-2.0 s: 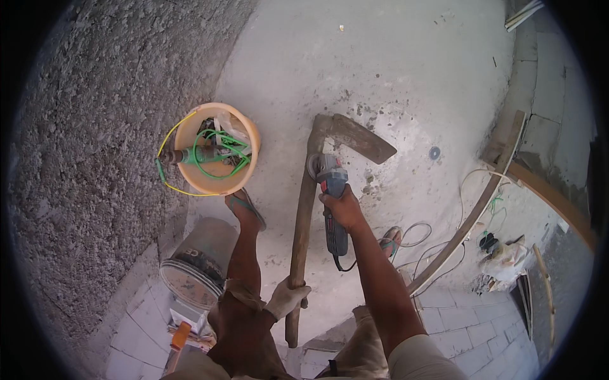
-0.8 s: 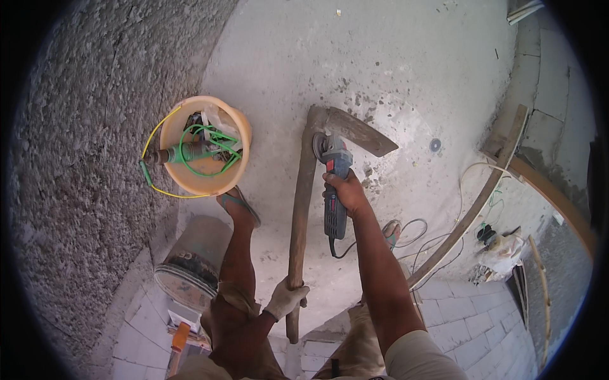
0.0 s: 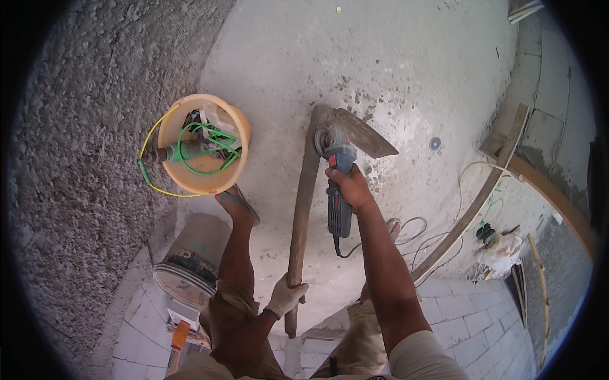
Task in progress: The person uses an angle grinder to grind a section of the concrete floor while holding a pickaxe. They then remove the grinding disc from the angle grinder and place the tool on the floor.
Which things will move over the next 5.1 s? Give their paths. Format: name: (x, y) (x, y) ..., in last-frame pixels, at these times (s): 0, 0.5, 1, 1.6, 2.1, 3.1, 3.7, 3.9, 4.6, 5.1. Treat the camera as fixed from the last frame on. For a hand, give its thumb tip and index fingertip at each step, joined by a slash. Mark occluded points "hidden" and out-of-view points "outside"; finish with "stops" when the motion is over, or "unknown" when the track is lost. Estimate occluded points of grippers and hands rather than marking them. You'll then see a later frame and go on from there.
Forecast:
hoe with wooden handle: (306, 190) (308, 190) (317, 190) (317, 193) (326, 188) (317, 189) (336, 183) (335, 186) (331, 182) (350, 195)
blue corded angle grinder: (340, 177) (340, 186) (346, 172) (341, 187) (359, 162) (346, 180) (375, 233) (378, 234) (382, 181) (396, 203)
left hand: (307, 284)/(300, 281) (308, 285)/(300, 283) (312, 284)/(303, 281) (313, 286)/(304, 284) (318, 285)/(309, 281) (314, 285)/(305, 283) (303, 303)/(288, 292) (315, 304)/(300, 291) (310, 302)/(298, 291) (308, 300)/(300, 291)
right hand: (328, 170)/(335, 167) (329, 183)/(344, 176) (331, 173)/(353, 165) (328, 195)/(351, 176) (343, 163)/(359, 149) (337, 173)/(340, 174) (363, 237)/(375, 225) (367, 234)/(378, 221) (370, 181)/(382, 171) (383, 209)/(400, 197)

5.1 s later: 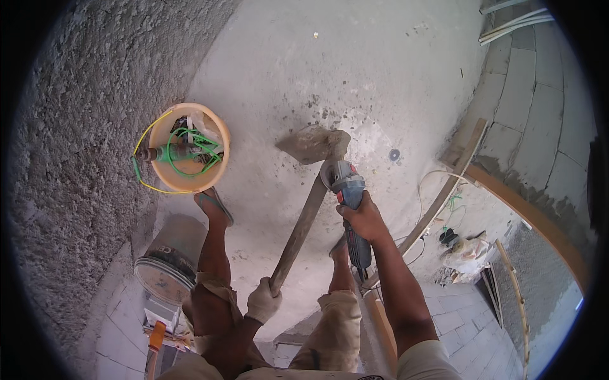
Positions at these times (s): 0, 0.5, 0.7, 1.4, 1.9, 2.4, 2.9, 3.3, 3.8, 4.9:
hoe with wooden handle: (315, 198) (332, 206) (335, 208) (339, 211) (343, 214) (344, 219) (332, 208) (285, 168) (262, 168) (261, 181)
blue corded angle grinder: (353, 202) (369, 198) (371, 202) (384, 200) (384, 205) (377, 208) (384, 212) (373, 200) (329, 196) (298, 182)
left hand: (279, 291)/(271, 283) (286, 293)/(280, 288) (287, 292)/(281, 286) (287, 293)/(282, 287) (294, 295)/(288, 289) (291, 295)/(287, 289) (287, 296)/(280, 288) (271, 289)/(264, 273) (263, 288)/(253, 278) (260, 291)/(252, 285)
right hand: (341, 206)/(357, 198) (357, 202)/(375, 193) (361, 207)/(379, 197) (371, 206)/(392, 196) (372, 210)/(391, 198) (364, 210)/(383, 204) (376, 207)/(382, 207) (365, 201)/(375, 198) (321, 192)/(327, 188) (291, 174)/(296, 172)

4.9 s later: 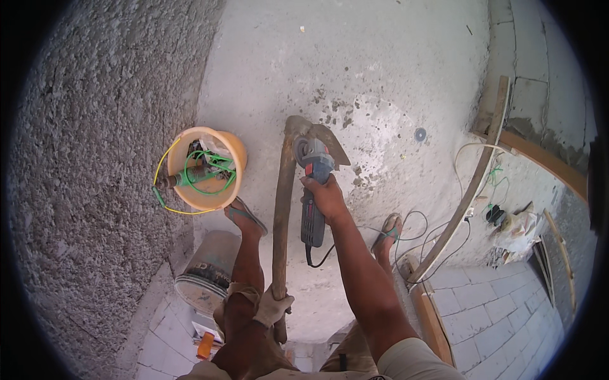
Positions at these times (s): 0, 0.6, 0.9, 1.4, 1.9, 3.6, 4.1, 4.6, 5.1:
hoe with wooden handle: (284, 188) (285, 189) (287, 189) (290, 190) (293, 189) (322, 192) (337, 198) (340, 198) (346, 199)
blue corded angle grinder: (315, 183) (313, 175) (316, 177) (321, 182) (323, 181) (348, 170) (374, 175) (378, 179) (382, 183)
left hand: (294, 298)/(286, 292) (295, 298)/(287, 292) (295, 298)/(288, 293) (295, 298)/(288, 293) (296, 297)/(288, 292) (308, 296)/(300, 289) (309, 296)/(303, 289) (311, 296)/(305, 289) (314, 296)/(307, 289)
right hand: (304, 177)/(313, 174) (304, 167)/(311, 165) (306, 169)/(313, 168) (315, 173)/(316, 174) (312, 172)/(317, 170) (332, 169)/(356, 162) (359, 177)/(383, 166) (363, 179)/(382, 173) (369, 185)/(389, 177)

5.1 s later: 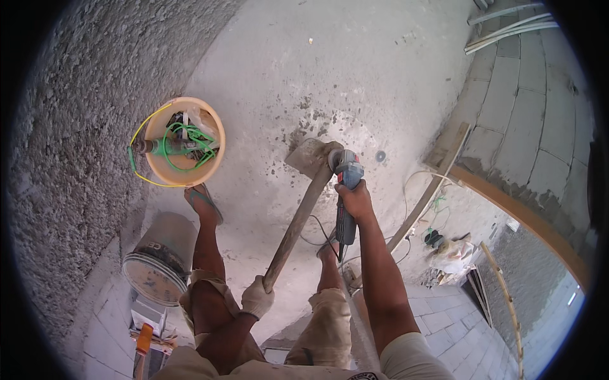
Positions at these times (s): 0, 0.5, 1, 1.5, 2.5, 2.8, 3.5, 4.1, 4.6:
hoe with wooden handle: (310, 199) (315, 199) (324, 201) (323, 202) (326, 207) (308, 181) (283, 133) (284, 130) (312, 172)
blue corded angle grinder: (348, 188) (362, 185) (365, 177) (375, 191) (381, 200) (405, 222) (390, 229) (377, 230) (368, 231)
left hand: (271, 288)/(264, 281) (274, 290)/(268, 283) (276, 291)/(270, 285) (277, 291)/(271, 284) (274, 289)/(268, 283) (286, 281)/(274, 271) (258, 233)/(248, 224) (293, 144)/(282, 126) (305, 195)/(300, 176)
right hand: (339, 187)/(354, 184) (350, 187)/(370, 178) (355, 181)/(374, 172) (362, 194)/(382, 185) (370, 206)/(387, 193) (396, 224)/(409, 218) (386, 228)/(387, 224) (374, 230)/(375, 225) (365, 230)/(367, 223)

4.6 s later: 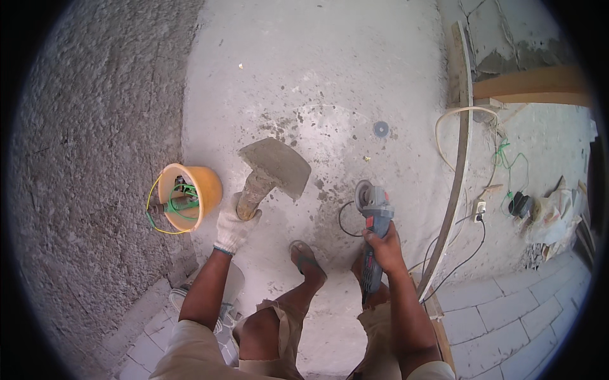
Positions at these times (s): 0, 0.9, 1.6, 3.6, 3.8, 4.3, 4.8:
hoe with wooden handle: (259, 185) (267, 181) (265, 182) (261, 185) (262, 186) (276, 178) (272, 187)
blue corded angle grinder: (376, 232) (334, 207) (334, 208) (340, 220) (340, 211) stops
left hand: (258, 211)/(248, 194) (262, 204)/(255, 195) (261, 204)/(252, 194) (258, 207)/(248, 200) (259, 207)/(250, 199) (273, 199)/(262, 185) (268, 201)/(262, 192)
right hand: (367, 232)/(375, 221) (325, 209)/(324, 200) (327, 209)/(333, 198) (330, 217)/(330, 212) (329, 212)/(330, 205) (332, 212)/(330, 207) (333, 212)/(335, 209)

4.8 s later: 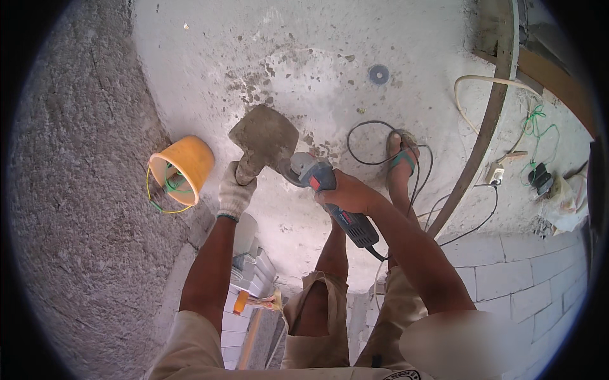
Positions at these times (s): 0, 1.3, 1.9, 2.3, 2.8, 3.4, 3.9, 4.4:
blue corded angle grinder: (331, 193) (319, 163) (317, 155) (324, 163) (324, 156) (329, 169) (325, 162) (323, 157)
right hand: (318, 195)/(325, 180) (307, 168)/(312, 156) (307, 161)/(317, 151) (312, 167)/(319, 157) (313, 161)/(323, 155) (318, 172)/(323, 165) (312, 164)/(321, 155) (312, 164)/(322, 152)

